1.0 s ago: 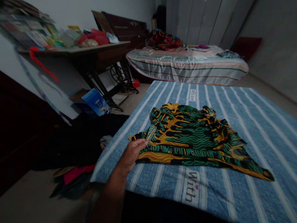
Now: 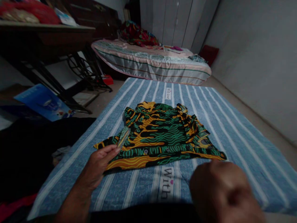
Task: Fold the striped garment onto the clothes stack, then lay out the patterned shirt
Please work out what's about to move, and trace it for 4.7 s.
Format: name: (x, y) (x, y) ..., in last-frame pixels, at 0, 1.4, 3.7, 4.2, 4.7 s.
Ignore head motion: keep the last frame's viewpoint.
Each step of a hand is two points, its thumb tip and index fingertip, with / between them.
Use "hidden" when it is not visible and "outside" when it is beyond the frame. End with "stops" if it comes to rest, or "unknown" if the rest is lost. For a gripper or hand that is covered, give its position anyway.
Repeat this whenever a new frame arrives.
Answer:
left hand: (123, 150)/(122, 148) (123, 156)/(124, 157) (126, 152)/(124, 150) (126, 153)/(125, 151) (122, 155)/(125, 155)

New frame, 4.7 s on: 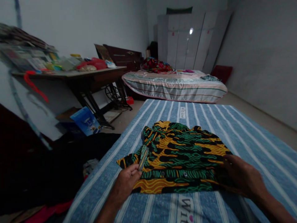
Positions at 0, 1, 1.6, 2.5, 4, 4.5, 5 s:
right hand: (226, 162)/(223, 161) (172, 192)/(167, 194) (172, 192)/(167, 195) (174, 193)/(168, 194) (173, 191)/(169, 193) (174, 192)/(169, 195) (174, 194)/(170, 196)

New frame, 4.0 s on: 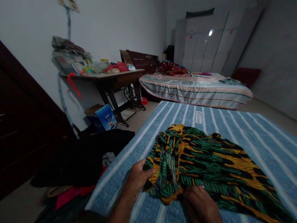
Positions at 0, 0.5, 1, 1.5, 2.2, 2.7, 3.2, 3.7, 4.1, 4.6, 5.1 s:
green, yellow and black patterned shirt: (200, 164) (201, 165) (202, 166) (203, 168) (205, 165) stops
left hand: (157, 169)/(156, 162) (154, 166)/(155, 159) (152, 162)/(154, 158) (161, 170)/(161, 162) (168, 177)/(167, 171) (162, 172)/(162, 166) (164, 174)/(161, 164) (171, 174)/(165, 161) (171, 174)/(164, 160) (173, 175)/(169, 165) (176, 174)/(178, 169)
right hand: (188, 198)/(183, 199) (189, 199)/(183, 201) (189, 201)/(184, 202) (168, 207)/(169, 186) (175, 195)/(171, 178) (175, 194)/(170, 184) (176, 195)/(170, 186) (174, 179)/(171, 171) (171, 176)/(171, 170) (174, 174)/(175, 167) (175, 175)/(177, 166)

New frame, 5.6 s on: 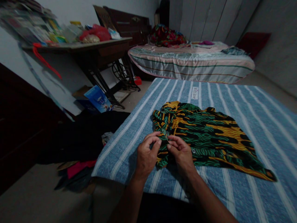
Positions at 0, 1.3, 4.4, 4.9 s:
left hand: (160, 141)/(162, 144) (127, 156)/(126, 156) (149, 135)/(149, 131) (149, 134)/(149, 131)
right hand: (167, 146)/(168, 139) (163, 148)/(163, 143) (154, 162)/(154, 167) (138, 196)/(137, 194)

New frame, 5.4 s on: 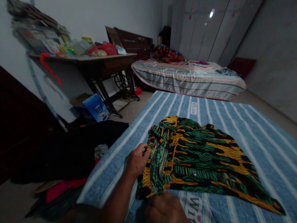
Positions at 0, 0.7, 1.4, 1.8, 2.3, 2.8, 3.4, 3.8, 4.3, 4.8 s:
green, yellow and black patterned shirt: (194, 154) (193, 153) (197, 152) stops
left hand: (149, 150)/(149, 147) (148, 152)/(148, 150) (162, 128)/(160, 132) (162, 130)/(159, 132) (160, 130)/(160, 127) (159, 130)/(158, 126) (158, 131)/(157, 130) (162, 138)/(161, 134) (157, 129)/(157, 132) (156, 126)/(154, 132)

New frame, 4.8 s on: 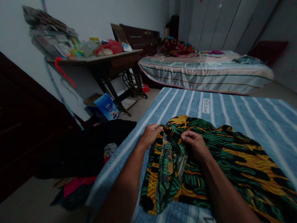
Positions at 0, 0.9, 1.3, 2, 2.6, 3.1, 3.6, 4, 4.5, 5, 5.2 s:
green, yellow and black patterned shirt: (214, 159) (215, 161) (214, 160) (209, 159) (209, 159) (209, 159) (209, 159) (209, 158) (208, 158) (204, 159) (204, 157)
left hand: (163, 127)/(160, 133) (163, 128)/(161, 132) (160, 129)/(160, 130) (154, 128)/(158, 128) (152, 129)/(152, 130) (162, 128)/(159, 134) (157, 130)/(156, 129) (146, 126)/(145, 125) (138, 125)/(136, 123) stops
right hand: (181, 137)/(183, 139) (181, 137)/(182, 136) (179, 137)/(180, 136) (170, 154)/(166, 151) (178, 137)/(176, 138) (178, 137)/(177, 139) (177, 136)/(176, 138) (177, 136)/(177, 138) (176, 137)/(176, 140) (170, 139)/(172, 142) (168, 130)/(169, 134)

